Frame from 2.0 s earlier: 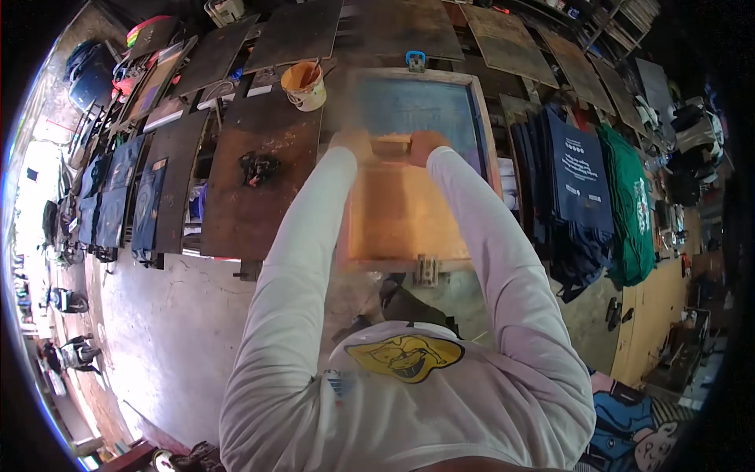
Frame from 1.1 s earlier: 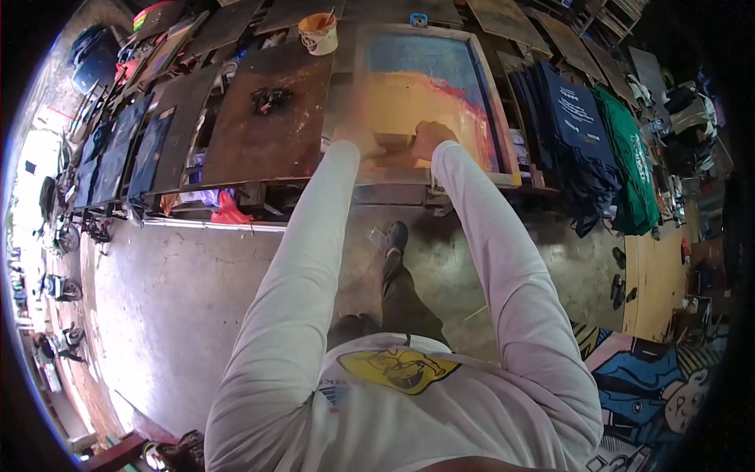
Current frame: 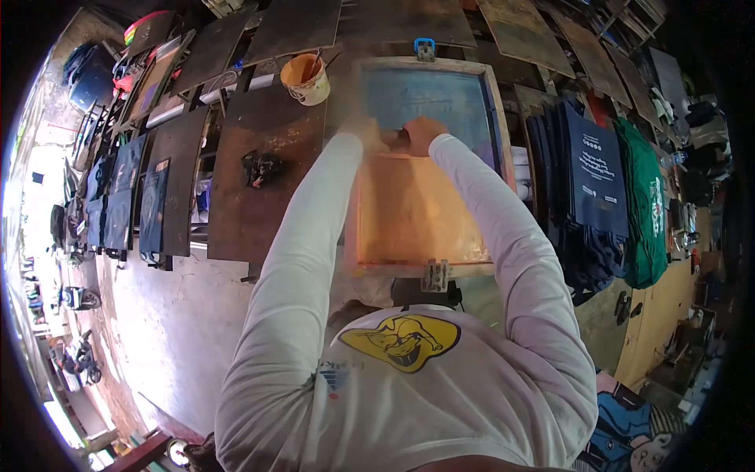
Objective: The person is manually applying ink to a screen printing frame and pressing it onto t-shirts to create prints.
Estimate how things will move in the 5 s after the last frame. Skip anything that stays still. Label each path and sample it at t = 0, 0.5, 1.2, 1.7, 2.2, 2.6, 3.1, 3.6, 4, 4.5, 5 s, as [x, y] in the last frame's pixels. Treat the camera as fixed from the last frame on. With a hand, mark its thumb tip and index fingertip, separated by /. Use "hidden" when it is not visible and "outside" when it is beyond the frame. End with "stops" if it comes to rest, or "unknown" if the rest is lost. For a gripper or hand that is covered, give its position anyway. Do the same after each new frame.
wooden screen-printing squeegee: [394, 138] [396, 188] [400, 236] [400, 238] [401, 220] [401, 230] [400, 206] [405, 227] [408, 240] [410, 207] [427, 208]
left hand: [382, 151]/[370, 138] [384, 200]/[379, 171] [383, 239]/[389, 218] [381, 237]/[386, 227] [390, 222]/[394, 213] [389, 236]/[394, 221] [396, 215]/[395, 203] [388, 226]/[393, 216] [387, 245]/[391, 233] [396, 214]/[399, 198] [410, 205]/[423, 190]
right hand: [396, 154]/[411, 137] [396, 208]/[410, 187] [414, 240]/[410, 224] [409, 244]/[412, 232] [415, 228]/[411, 216] [411, 238]/[410, 225] [413, 224]/[413, 204] [417, 233]/[417, 221] [417, 252]/[416, 233] [424, 228]/[422, 197] [428, 224]/[441, 202]

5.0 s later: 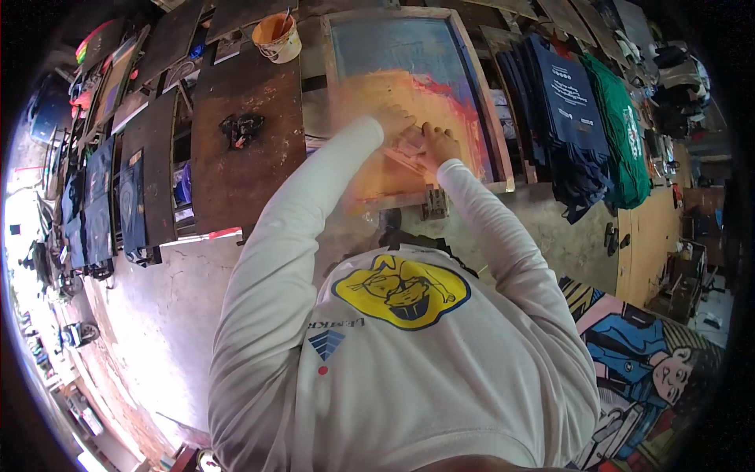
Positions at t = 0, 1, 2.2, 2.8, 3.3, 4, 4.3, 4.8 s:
wooden screen-printing squeegee: [414, 140] [397, 162] [393, 176] [392, 169] [389, 165] [378, 69] [387, 112] [374, 73]
left hand: [397, 139]/[408, 123] [368, 159]/[383, 152] [380, 183]/[381, 173] [384, 177]/[373, 164] [380, 176]/[375, 164] [367, 79]/[361, 73] [379, 114]/[373, 106] [369, 83]/[359, 76]
right hand: [418, 156]/[427, 133] [408, 175]/[411, 166] [406, 185]/[405, 170] [373, 194]/[383, 173] [403, 173]/[406, 165] [387, 76]/[388, 71] [398, 116]/[401, 109] [386, 79]/[386, 74]

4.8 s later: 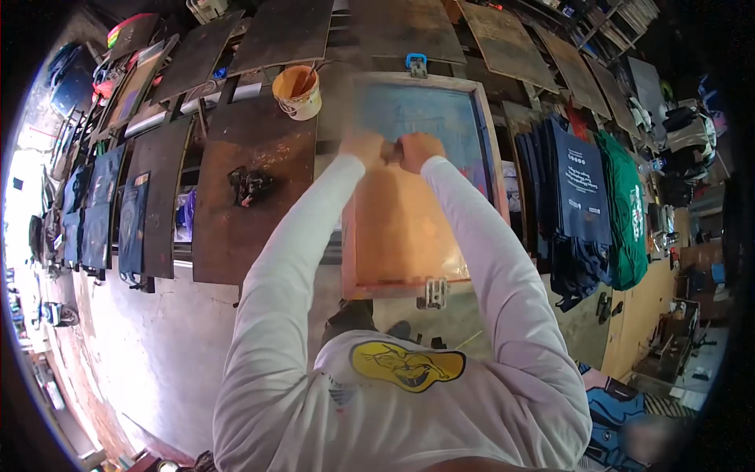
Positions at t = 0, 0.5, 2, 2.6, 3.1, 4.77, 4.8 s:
wooden screen-printing squeegee: [392, 150] [396, 216] [392, 201] [390, 206] [396, 185] [388, 231] [388, 232]
left hand: [385, 161]/[376, 151] [392, 220]/[387, 210] [381, 207]/[375, 192] [379, 215]/[377, 199] [385, 188]/[381, 178] [378, 239]/[374, 221] [378, 239]/[373, 221]
right hand: [403, 159]/[403, 152] [407, 215]/[408, 210] [400, 201]/[404, 197] [398, 214]/[406, 208] [412, 190]/[409, 187] [398, 233]/[402, 227] [398, 233]/[402, 227]

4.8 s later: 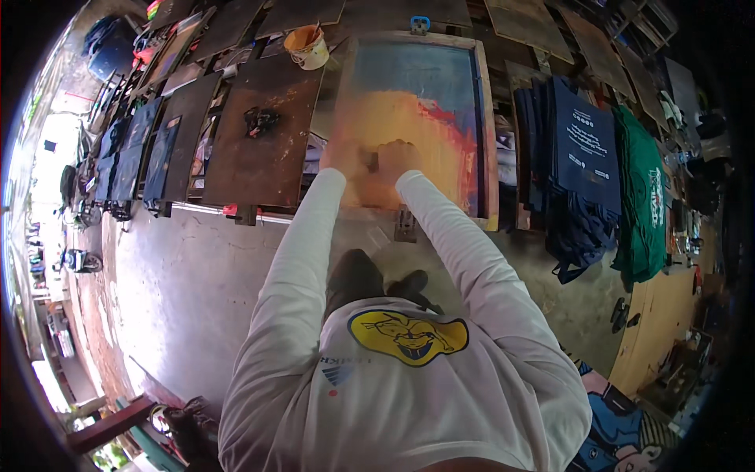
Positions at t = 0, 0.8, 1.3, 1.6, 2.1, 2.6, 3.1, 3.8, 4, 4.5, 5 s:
wooden screen-printing squeegee: [372, 162] [375, 163] [416, 110] [393, 164] [422, 164] [422, 174] [376, 161] [371, 156] [379, 156] [376, 169] [377, 182]
left hand: [361, 167]/[359, 151] [371, 169]/[367, 156] [405, 111]/[407, 100] [385, 159]/[383, 145] [414, 153]/[419, 148] [416, 163]/[424, 160] [373, 153]/[379, 153] [362, 146]/[371, 141] [361, 149]/[371, 140] [362, 175]/[363, 162] [361, 184]/[358, 177]
right hand: [380, 163]/[386, 159] [388, 167]/[391, 159] [419, 120]/[435, 122] [401, 177]/[412, 177] [420, 175]/[425, 185] [413, 183]/[425, 197] [367, 174]/[379, 182] [381, 163]/[389, 161] [393, 163]/[401, 160] [397, 176]/[402, 169] [394, 196]/[402, 186]

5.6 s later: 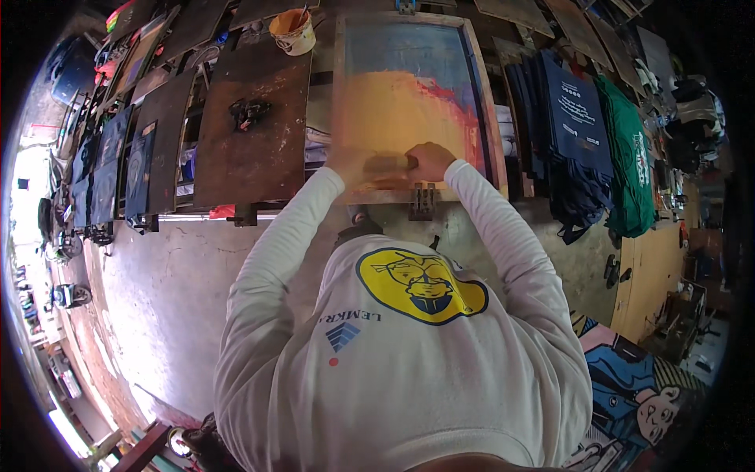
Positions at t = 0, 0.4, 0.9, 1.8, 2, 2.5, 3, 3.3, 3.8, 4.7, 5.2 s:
wooden screen-printing squeegee: [388, 163] [387, 155] [388, 153] [393, 166] [386, 154] [389, 163] [392, 153] [387, 158] [387, 159] [384, 124] [390, 112]
left hand: [376, 173]/[372, 157] [373, 164]/[368, 152] [374, 160]/[371, 145] [371, 178]/[370, 165] [368, 161]/[369, 149] [373, 169]/[371, 153] [379, 163]/[371, 149] [371, 163]/[366, 148] [371, 165]/[365, 147] [373, 132]/[370, 120] [380, 117]/[378, 107]
right hand: [411, 175]/[412, 167] [408, 165]/[410, 155] [409, 161]/[411, 153] [415, 174]/[413, 163] [407, 162]/[408, 154] [410, 171]/[412, 160] [409, 161]/[416, 154] [404, 164]/[408, 155] [406, 168]/[407, 156] [408, 132]/[402, 121] [412, 120]/[407, 115]

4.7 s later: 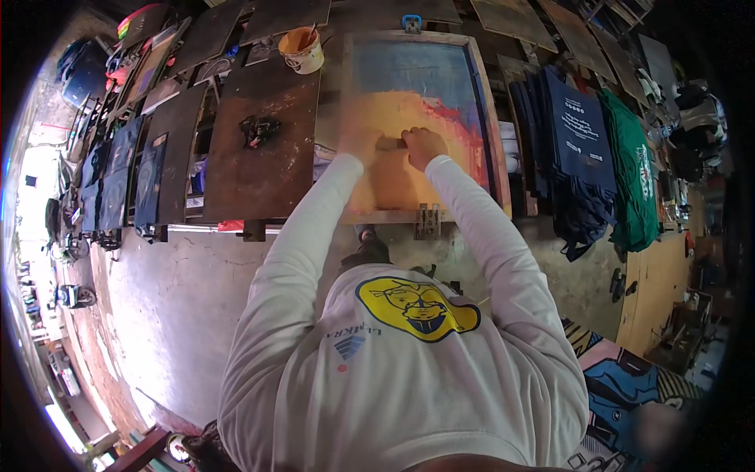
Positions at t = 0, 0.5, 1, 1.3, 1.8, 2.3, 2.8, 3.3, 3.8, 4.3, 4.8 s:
wooden screen-printing squeegee: [390, 144] [397, 133] [399, 130] [395, 168] [389, 112] [391, 111] [395, 155] [396, 105] [407, 146] [369, 103] [386, 114]
left hand: [380, 152]/[377, 140] [387, 138]/[385, 127] [398, 132]/[395, 119] [385, 177]/[383, 161] [381, 120]/[379, 109] [386, 117]/[384, 107] [385, 162]/[380, 150] [385, 111]/[383, 103] [401, 165]/[396, 156] [381, 123]/[365, 109] [396, 139]/[380, 118]
right hand: [414, 152]/[408, 141] [418, 141]/[413, 136] [417, 136]/[415, 133] [409, 173]/[409, 169] [406, 119]/[406, 113] [401, 117]/[408, 111] [403, 152]/[409, 149] [399, 111]/[411, 108] [417, 142]/[415, 137] [371, 92]/[364, 90] [395, 104]/[390, 103]

